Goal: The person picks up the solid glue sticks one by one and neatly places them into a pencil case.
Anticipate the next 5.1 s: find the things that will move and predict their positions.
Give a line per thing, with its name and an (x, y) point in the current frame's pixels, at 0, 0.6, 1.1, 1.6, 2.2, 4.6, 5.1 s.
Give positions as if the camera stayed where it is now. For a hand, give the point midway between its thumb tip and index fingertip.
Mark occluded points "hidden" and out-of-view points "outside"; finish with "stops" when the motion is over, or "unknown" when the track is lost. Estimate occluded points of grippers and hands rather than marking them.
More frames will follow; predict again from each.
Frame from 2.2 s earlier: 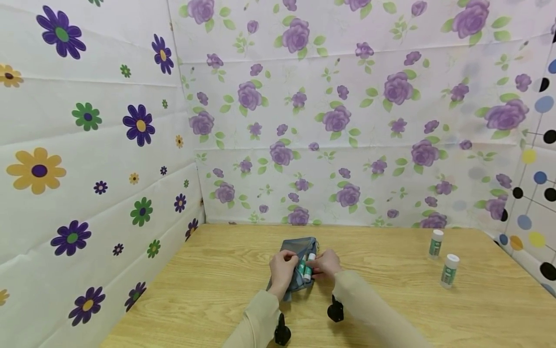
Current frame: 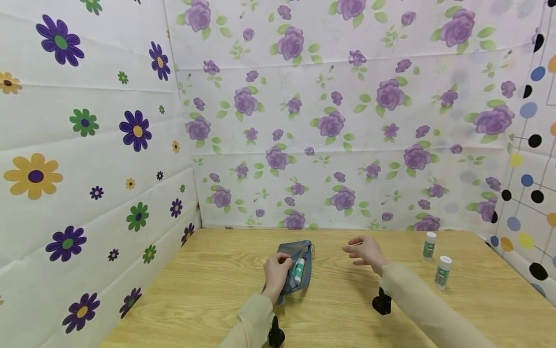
right hand: (342, 244) (358, 233) (373, 230) (388, 228) (409, 231) unknown

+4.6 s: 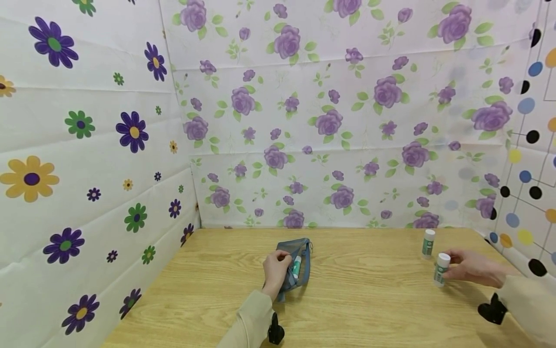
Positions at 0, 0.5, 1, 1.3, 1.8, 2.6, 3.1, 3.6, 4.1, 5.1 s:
white and green glue stick: hidden hidden hidden (435, 262) (418, 255) (401, 248) (392, 248) (381, 247) (372, 247) (352, 248)

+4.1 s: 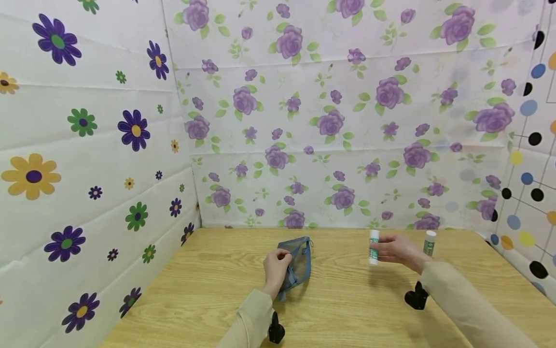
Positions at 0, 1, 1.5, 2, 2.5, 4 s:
white and green glue stick: (374, 247) (353, 249) (343, 250) (334, 250) (326, 253) (308, 260)
right hand: (367, 240) (349, 241) (338, 243) (329, 243) (321, 246) (306, 253)

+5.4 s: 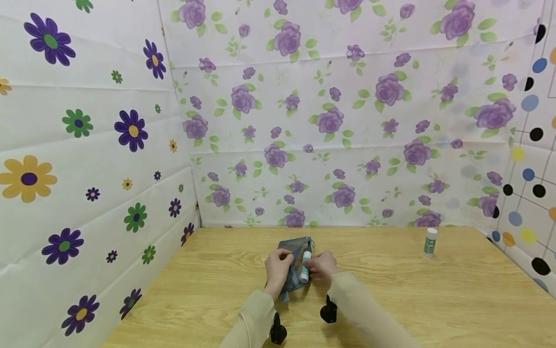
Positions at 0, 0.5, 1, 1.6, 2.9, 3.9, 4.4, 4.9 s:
right hand: (302, 258) (300, 262) (303, 263) (307, 257) (335, 253) (371, 247) (391, 246) (409, 247)

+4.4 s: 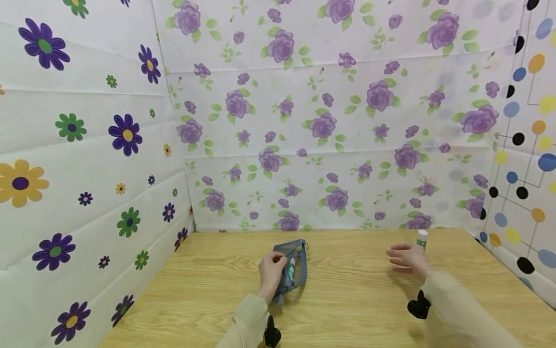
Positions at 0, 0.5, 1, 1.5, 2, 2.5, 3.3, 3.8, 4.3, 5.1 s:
right hand: (384, 248) (401, 248) (411, 245) (420, 239) (422, 237) (418, 235) (418, 236) (417, 237) (413, 237) (411, 231)

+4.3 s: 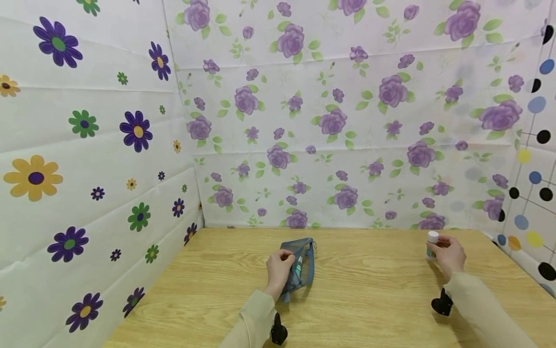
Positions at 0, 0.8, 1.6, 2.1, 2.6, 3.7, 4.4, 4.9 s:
white and green glue stick: (432, 245) (431, 241) (425, 239) (412, 247) (405, 248) (387, 252) (368, 253) (355, 253)
right hand: (425, 238) (423, 232) (417, 232) (406, 237) (401, 239) (385, 243) (366, 243) (354, 243)

